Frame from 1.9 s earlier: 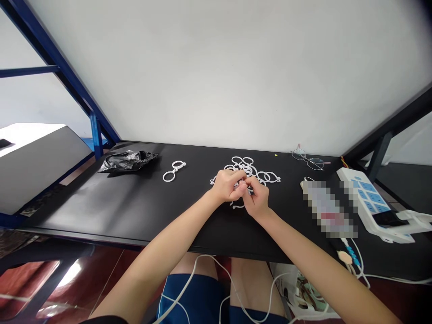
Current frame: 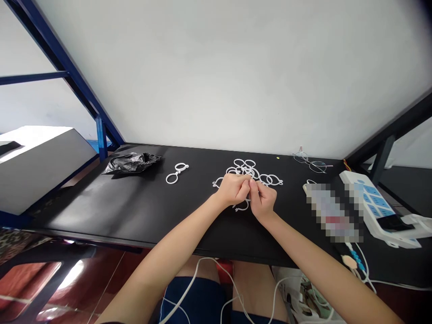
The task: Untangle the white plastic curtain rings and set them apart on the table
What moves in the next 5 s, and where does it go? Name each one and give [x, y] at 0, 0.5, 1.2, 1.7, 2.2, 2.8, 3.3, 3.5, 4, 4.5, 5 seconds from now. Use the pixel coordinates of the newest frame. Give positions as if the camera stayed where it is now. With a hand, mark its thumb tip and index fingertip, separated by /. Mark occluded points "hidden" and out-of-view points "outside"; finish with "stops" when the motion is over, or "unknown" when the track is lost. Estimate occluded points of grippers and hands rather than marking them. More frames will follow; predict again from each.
white plastic curtain ring: hidden hidden hidden hidden hidden [247, 177] [209, 147] [208, 151] [206, 159] [203, 167] [203, 167]
left hand: [248, 181]/[242, 190] [248, 180]/[242, 190] [248, 181]/[243, 191] [248, 181]/[243, 191] [248, 181]/[243, 190] [245, 176]/[243, 185] [216, 153]/[216, 158] [212, 156]/[211, 162] [208, 166]/[206, 169] [223, 170]/[225, 169] [225, 180]/[226, 181]
right hand: [251, 183]/[252, 197] [251, 183]/[251, 197] [252, 183]/[250, 197] [252, 183]/[251, 198] [253, 183]/[251, 199] [260, 179]/[256, 195] [273, 168]/[270, 184] [273, 167]/[270, 184] [273, 167]/[271, 183] [267, 169]/[266, 185] [267, 169]/[266, 185]

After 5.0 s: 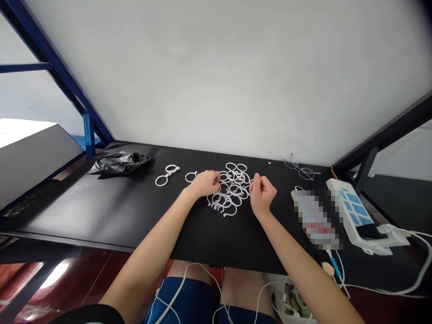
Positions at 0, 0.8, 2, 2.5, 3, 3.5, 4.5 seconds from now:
white plastic curtain ring: [217, 182] [213, 179] [226, 180] [229, 178] [233, 175] [229, 176] [227, 180]
left hand: [215, 184]/[217, 185] [210, 173]/[211, 180] [224, 179]/[227, 182] [230, 180]/[232, 179] [235, 179]/[234, 180] [232, 176]/[232, 172] [226, 175]/[228, 184]
right hand: [256, 176]/[255, 191] [256, 176]/[254, 191] [228, 186]/[226, 184] [230, 183]/[229, 179] [234, 181]/[232, 180] [233, 181]/[230, 182] [225, 189]/[225, 189]

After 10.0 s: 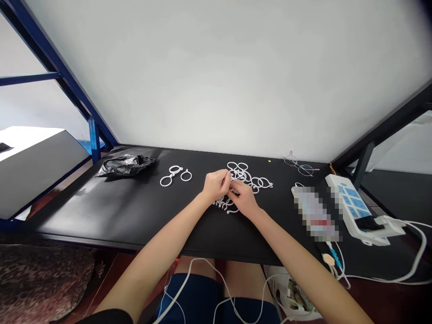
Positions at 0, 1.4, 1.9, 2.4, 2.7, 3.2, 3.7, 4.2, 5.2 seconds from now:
white plastic curtain ring: hidden [202, 164] [203, 165] [201, 163] [197, 162] [194, 162] [193, 164] [195, 165] hidden
left hand: [229, 174]/[226, 184] [200, 160]/[201, 161] [206, 164]/[202, 162] [201, 160]/[201, 163] [195, 160]/[200, 165] [196, 161]/[198, 164] [197, 162]/[197, 163] [202, 166]/[202, 165] unknown

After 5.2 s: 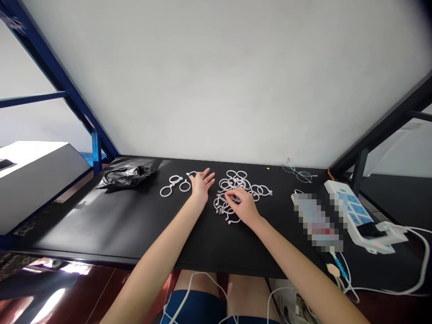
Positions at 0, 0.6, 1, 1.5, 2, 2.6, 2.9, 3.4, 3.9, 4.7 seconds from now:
white plastic curtain ring: [225, 196] [232, 189] [234, 189] [233, 189] [234, 187] [232, 188] [231, 189] [230, 189] [233, 182] [233, 177]
right hand: [228, 195]/[226, 198] [235, 188]/[232, 187] [237, 188]/[236, 187] [236, 188]/[235, 189] [238, 190]/[236, 185] [235, 192]/[232, 190] [233, 193]/[231, 193] [230, 194]/[229, 192] [239, 188]/[236, 185] [241, 186]/[241, 183]

